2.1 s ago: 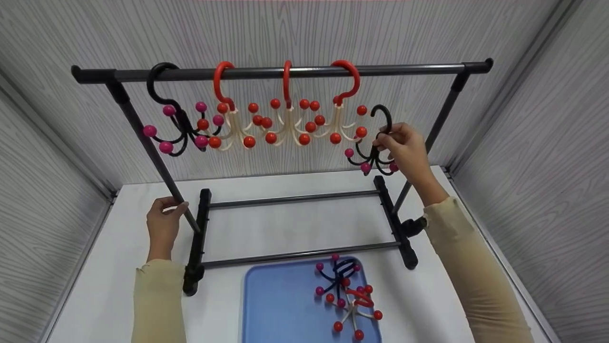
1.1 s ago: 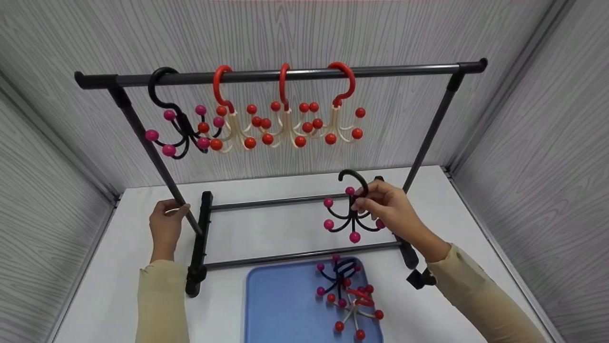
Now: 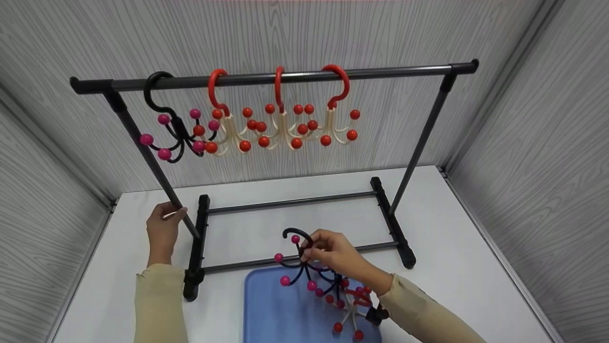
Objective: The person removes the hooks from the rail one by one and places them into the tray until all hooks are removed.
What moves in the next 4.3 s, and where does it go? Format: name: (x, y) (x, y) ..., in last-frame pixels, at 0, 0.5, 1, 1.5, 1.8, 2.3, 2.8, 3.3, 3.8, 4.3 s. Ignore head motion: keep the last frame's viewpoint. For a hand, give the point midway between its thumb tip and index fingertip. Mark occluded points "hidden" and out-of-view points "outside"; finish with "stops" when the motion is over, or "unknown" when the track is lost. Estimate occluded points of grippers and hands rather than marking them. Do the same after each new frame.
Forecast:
black hook hanger with pink balls: (304, 261) (282, 275) (279, 285) (282, 281) (283, 282) (289, 284) (294, 283) stops
right hand: (301, 245) (281, 259) (274, 268) (278, 267) (281, 267) (286, 271) (292, 270) (298, 266) (300, 260) (305, 252)

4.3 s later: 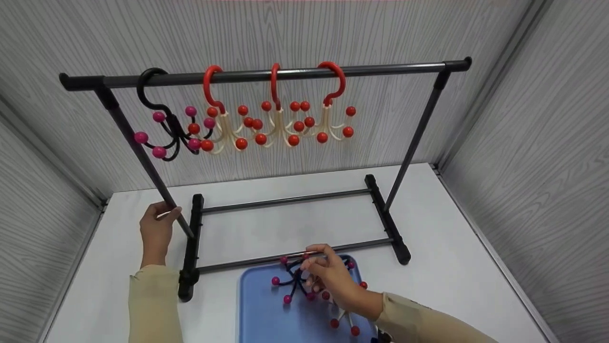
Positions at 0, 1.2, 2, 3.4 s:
red and cream hook hanger: (326, 112) (326, 112) (327, 111) (358, 104)
right hand: (302, 249) (360, 122) (329, 88) (364, 78)

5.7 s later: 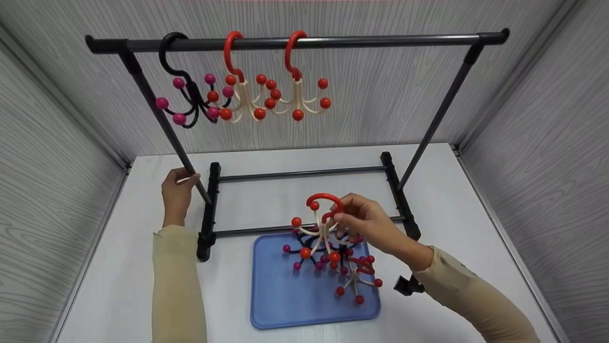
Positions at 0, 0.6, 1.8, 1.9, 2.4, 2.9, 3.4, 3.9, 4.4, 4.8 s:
red and cream hook hanger: (323, 229) (314, 255) (313, 276) (313, 276) (316, 277) stops
right hand: (330, 211) (318, 239) (316, 265) (316, 265) (316, 266) (321, 264) (324, 256) (335, 217) (327, 179) (318, 143)

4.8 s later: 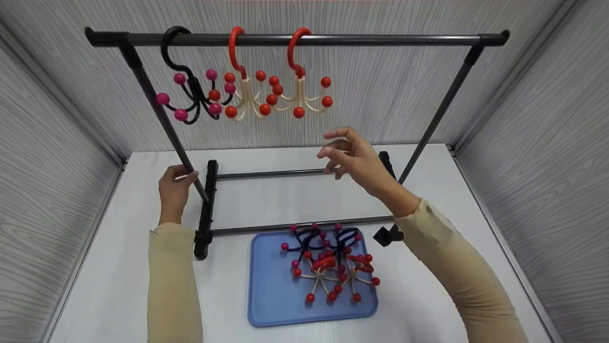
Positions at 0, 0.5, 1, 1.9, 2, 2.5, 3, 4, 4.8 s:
red and cream hook hanger: (301, 84) (301, 84) (298, 83) (309, 72) (311, 71) (323, 92) (320, 151) (296, 242) (277, 252)
right hand: (320, 141) (306, 90) (290, 64) (301, 53) (304, 51) (319, 75) (318, 136) (293, 229) (269, 240)

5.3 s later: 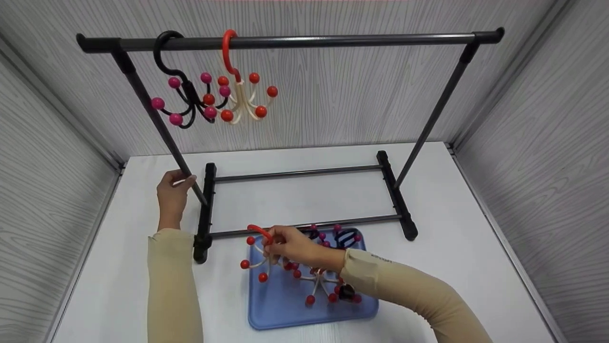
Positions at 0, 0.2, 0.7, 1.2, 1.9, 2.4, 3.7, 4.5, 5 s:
right hand: (261, 243) (259, 244) (257, 242) (258, 245) (264, 246) (272, 237) (251, 94) (227, 62) (226, 71)

